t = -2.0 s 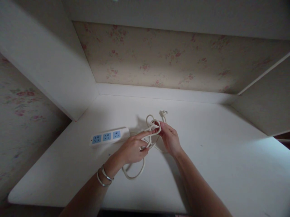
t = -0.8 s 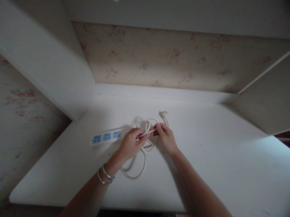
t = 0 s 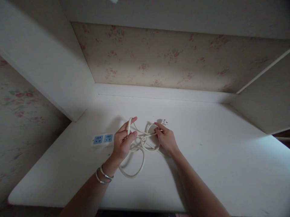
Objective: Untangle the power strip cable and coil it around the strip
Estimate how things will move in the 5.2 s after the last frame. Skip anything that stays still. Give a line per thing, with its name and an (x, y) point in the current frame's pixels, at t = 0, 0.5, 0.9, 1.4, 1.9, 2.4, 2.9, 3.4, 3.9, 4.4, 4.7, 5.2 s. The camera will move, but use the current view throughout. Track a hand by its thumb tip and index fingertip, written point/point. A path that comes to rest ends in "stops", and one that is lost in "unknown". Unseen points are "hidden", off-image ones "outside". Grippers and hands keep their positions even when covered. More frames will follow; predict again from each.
white power strip with blue sockets and cable: (111, 139) (108, 139) (113, 138) (113, 138) (108, 138) (116, 137) (117, 137) (116, 136) (113, 137) (111, 137) stops
right hand: (158, 128)/(155, 123) (161, 132)/(154, 125) (158, 131)/(151, 127) (160, 127)/(155, 122) (166, 124)/(163, 122) (155, 137)/(151, 132) (145, 146)/(149, 150) (168, 121)/(166, 130) (175, 120)/(172, 126) (170, 122)/(168, 128) (179, 121)/(174, 129) (169, 127)/(178, 140)

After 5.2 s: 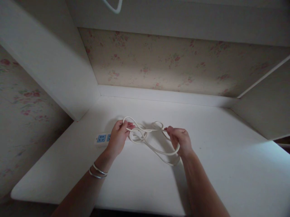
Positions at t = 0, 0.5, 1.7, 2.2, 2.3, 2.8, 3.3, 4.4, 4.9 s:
white power strip with blue sockets and cable: (110, 138) (113, 137) (114, 138) (114, 137) (114, 137) (107, 132) (102, 132) (95, 137) (92, 135)
left hand: (128, 120)/(128, 123) (136, 125)/(136, 129) (133, 124)/(135, 127) (135, 125)/(137, 128) (136, 126)/(138, 130) (130, 124)/(131, 127) (125, 121)/(127, 124) (167, 156)/(166, 154) (136, 133)/(137, 140)
right hand: (168, 129)/(177, 142) (145, 141)/(141, 135) (209, 123)/(206, 131) (172, 125)/(168, 128) (168, 127)/(167, 135) (212, 109)/(198, 122) (273, 92)/(266, 95) (181, 116)/(173, 120) (274, 85)/(274, 82)

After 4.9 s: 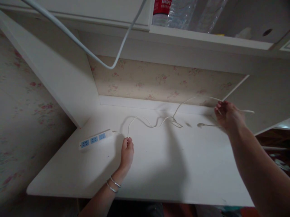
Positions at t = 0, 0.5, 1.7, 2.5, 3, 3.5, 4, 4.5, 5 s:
white power strip with blue sockets and cable: (96, 140) (96, 139) (96, 139) (108, 140) (118, 158) (121, 158) (118, 141) (128, 170) (123, 149)
left hand: (131, 138)/(132, 143) (137, 135)/(137, 140) (117, 132)/(116, 127) (114, 143)/(111, 135) (119, 161)/(127, 149) (121, 161)/(126, 144) (117, 144)/(120, 133) (125, 176)/(139, 161) (125, 153)/(129, 138)
right hand: (225, 103)/(224, 102) (203, 120)/(203, 118) (136, 152)/(132, 152) (127, 155)/(128, 143) (124, 155)/(128, 155) (137, 142)/(139, 149) (139, 154)/(139, 154) (144, 130)/(140, 129) (141, 153)/(142, 152)

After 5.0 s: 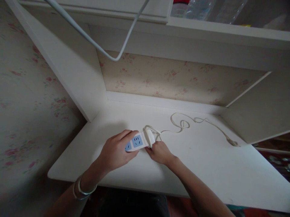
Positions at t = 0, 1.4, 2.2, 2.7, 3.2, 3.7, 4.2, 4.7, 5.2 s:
white power strip with blue sockets and cable: (132, 144) (137, 151) (145, 173) (150, 188) (133, 151) (130, 136) (137, 149) (142, 158) (142, 163)
left hand: (135, 148)/(138, 133) (140, 156)/(144, 139) (144, 180)/(156, 164) (150, 199)/(165, 178) (137, 157)/(140, 138) (131, 140)/(132, 123) (135, 153)/(141, 135) (149, 167)/(146, 147) (149, 175)/(146, 158)
right hand: (149, 149)/(149, 147) (155, 150)/(155, 152) (157, 131)/(152, 132) (154, 131)/(150, 130) unknown

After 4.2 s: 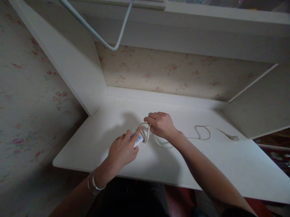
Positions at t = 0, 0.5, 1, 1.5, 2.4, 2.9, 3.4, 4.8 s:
white power strip with blue sockets and cable: (136, 140) (141, 149) (141, 154) (142, 154) (139, 142) (147, 165) (145, 150) (142, 141)
left hand: (134, 145)/(140, 128) (147, 157)/(144, 139) (147, 164)/(145, 149) (150, 165)/(146, 145) (143, 144)/(140, 133) (150, 172)/(152, 155) (140, 157)/(146, 141) (137, 147)/(139, 136)
right hand: (151, 122)/(147, 123) (143, 121)/(139, 121) (140, 130)/(135, 133) (145, 141)/(141, 139) (149, 151)/(160, 154) (149, 126)/(160, 134) (156, 139)/(158, 148) (154, 140)/(158, 151)

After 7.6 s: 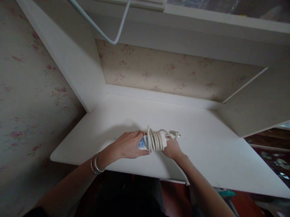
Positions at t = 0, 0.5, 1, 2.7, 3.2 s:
white power strip with blue sockets and cable: (148, 142) (155, 152) (150, 139) (148, 138) (144, 129)
left hand: (149, 154)/(145, 139) (152, 162)/(149, 149) (150, 148)/(146, 132) (148, 151)/(144, 130) (145, 136)/(141, 123)

